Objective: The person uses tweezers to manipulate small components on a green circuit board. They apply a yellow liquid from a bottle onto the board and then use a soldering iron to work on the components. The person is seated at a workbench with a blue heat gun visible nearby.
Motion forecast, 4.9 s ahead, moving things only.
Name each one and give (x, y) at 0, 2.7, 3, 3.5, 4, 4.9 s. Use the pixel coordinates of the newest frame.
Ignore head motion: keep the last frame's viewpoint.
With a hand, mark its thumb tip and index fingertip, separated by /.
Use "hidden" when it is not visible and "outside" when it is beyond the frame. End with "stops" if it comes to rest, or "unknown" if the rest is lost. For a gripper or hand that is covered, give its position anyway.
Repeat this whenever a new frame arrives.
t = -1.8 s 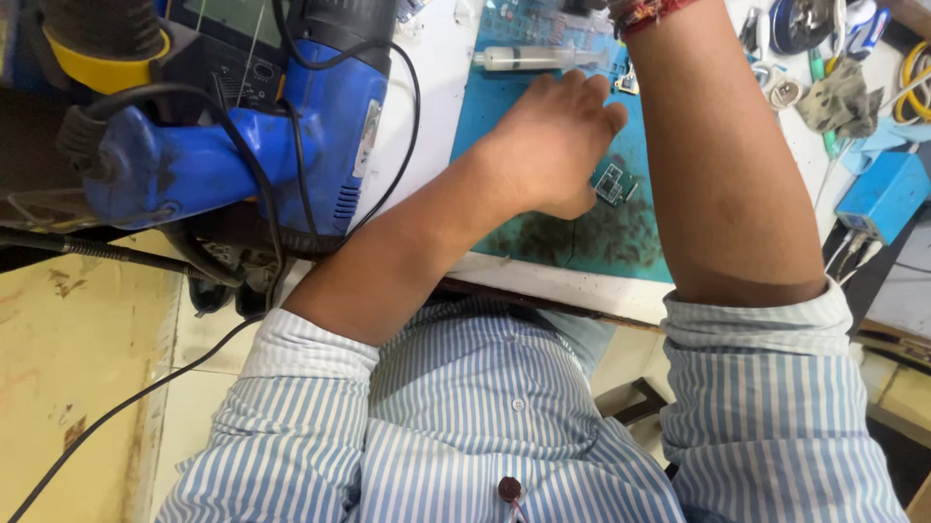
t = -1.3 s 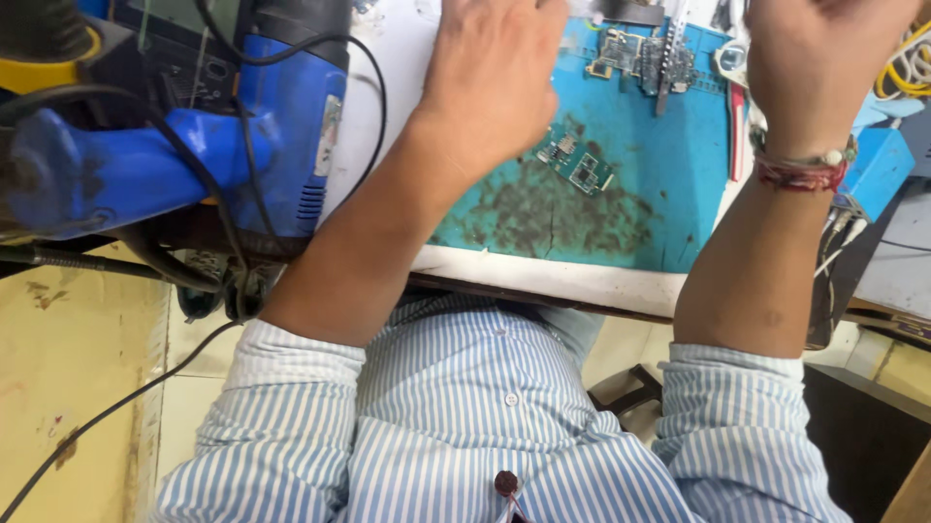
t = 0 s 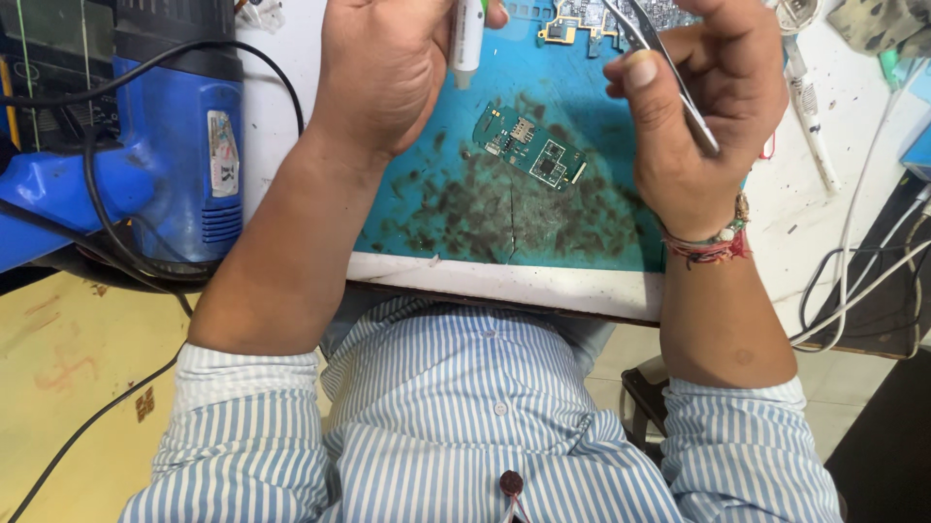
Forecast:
clear plastic syringe: (468, 29) (488, 28) (460, 39) stops
metal tweezers: (665, 73) (635, 111) (622, 156) (593, 158) stops
left hand: outside (488, 53)/(489, 37) (495, 143)/(496, 103) (485, 153)/(491, 111) stops
right hand: (642, 67)/(679, 24) (584, 120)/(591, 109) (573, 142)/(585, 139) (549, 146)/(563, 140) stops

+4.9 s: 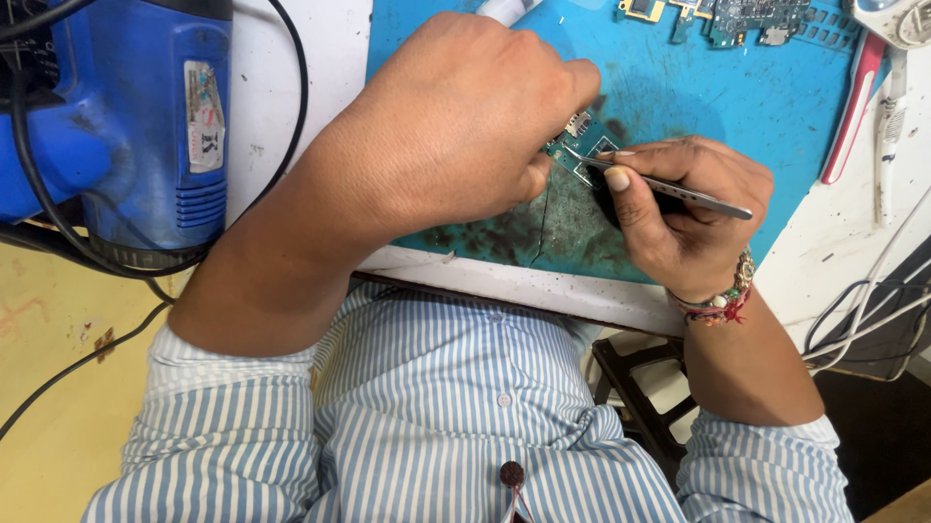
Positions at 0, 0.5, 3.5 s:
metal tweezers: (665, 187) (653, 196) (837, 212)
small green circuit board: (580, 145) (578, 145) (613, 236)
right hand: (611, 162)/(621, 156) (606, 168)/(621, 166) (682, 237)/(730, 238)

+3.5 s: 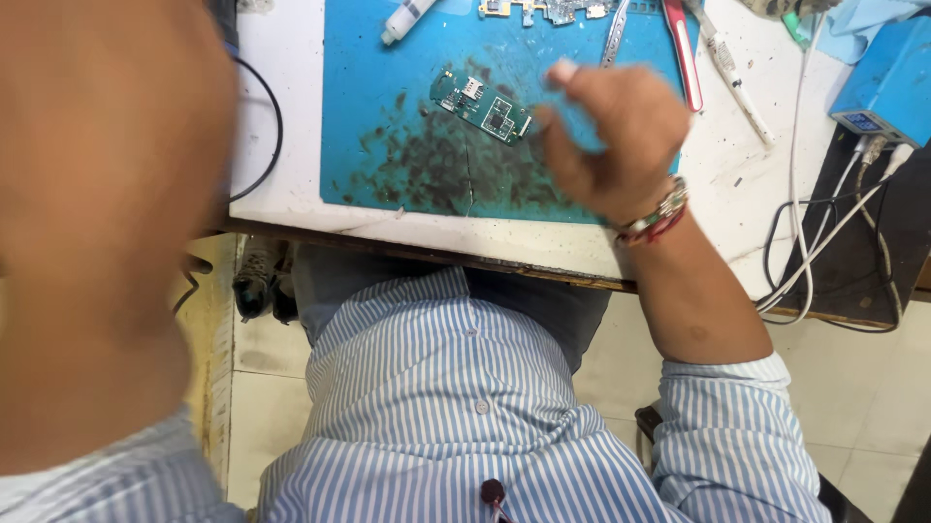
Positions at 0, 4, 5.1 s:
small green circuit board: (483, 106) (483, 106) (471, 128)
dark-handled soldering iron: hidden (628, 34) (599, 141)
right hand: (542, 104)/(554, 70) (621, 12)/(615, 10) (558, 124)/(572, 108)

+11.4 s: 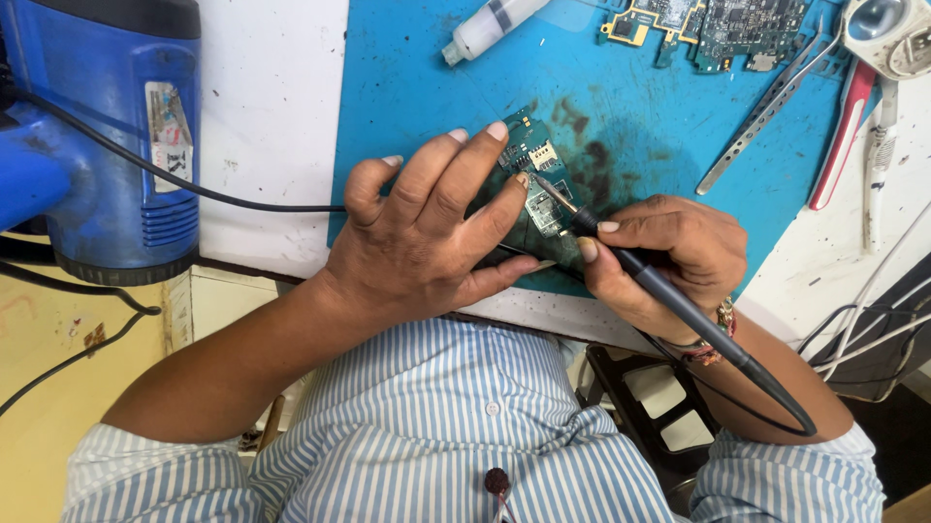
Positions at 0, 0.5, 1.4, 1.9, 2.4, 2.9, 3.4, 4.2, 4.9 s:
small green circuit board: (538, 174) (538, 174) (538, 175) (539, 174) (536, 175) (536, 175) (535, 175) (545, 183) (553, 193)
dark-handled soldering iron: (652, 282) (652, 282) (651, 282) (652, 282) (650, 283) (650, 283) (649, 283) (714, 261) (727, 244)
left hand: (526, 271)/(508, 185) (526, 271)/(508, 185) (525, 270)/(507, 184) (525, 270)/(508, 185) (525, 271)/(509, 184) (526, 271)/(509, 185) (525, 271)/(507, 184) (477, 197)/(538, 129) (525, 255)/(544, 182)
right hand: (588, 240)/(612, 233) (588, 241)/(612, 234) (588, 241)/(612, 233) (589, 242)/(613, 235) (586, 242)/(610, 234) (589, 242)/(612, 234) (588, 241)/(612, 233) (680, 222)/(707, 205) (701, 193)/(727, 183)

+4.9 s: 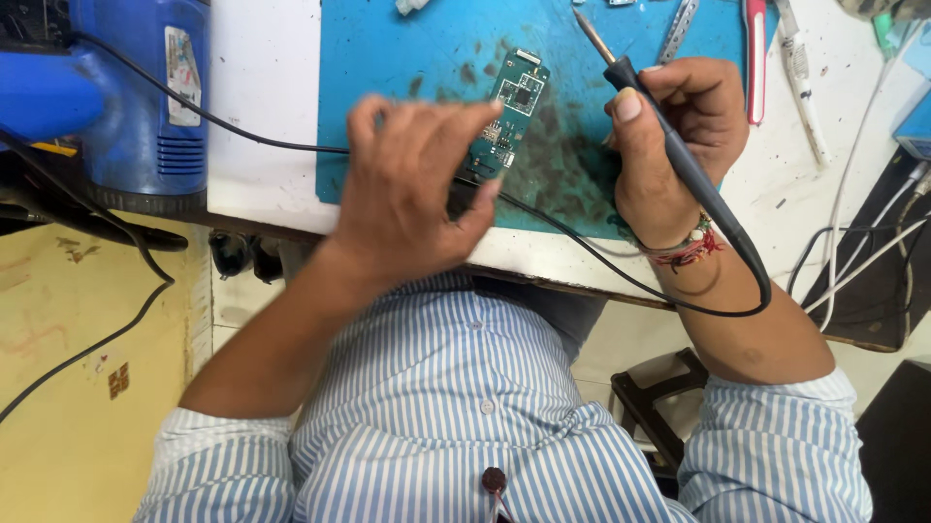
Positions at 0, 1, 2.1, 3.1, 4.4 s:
small green circuit board: (508, 119) (480, 82) (471, 63) stops
dark-handled soldering iron: (666, 141) (639, 168) (617, 168) stops
left hand: (496, 187)/(496, 105) (484, 158)/(468, 96) (489, 132)/(476, 82) stops
right hand: (631, 96)/(653, 88) (575, 136)/(596, 123) (554, 145)/(571, 127) stops

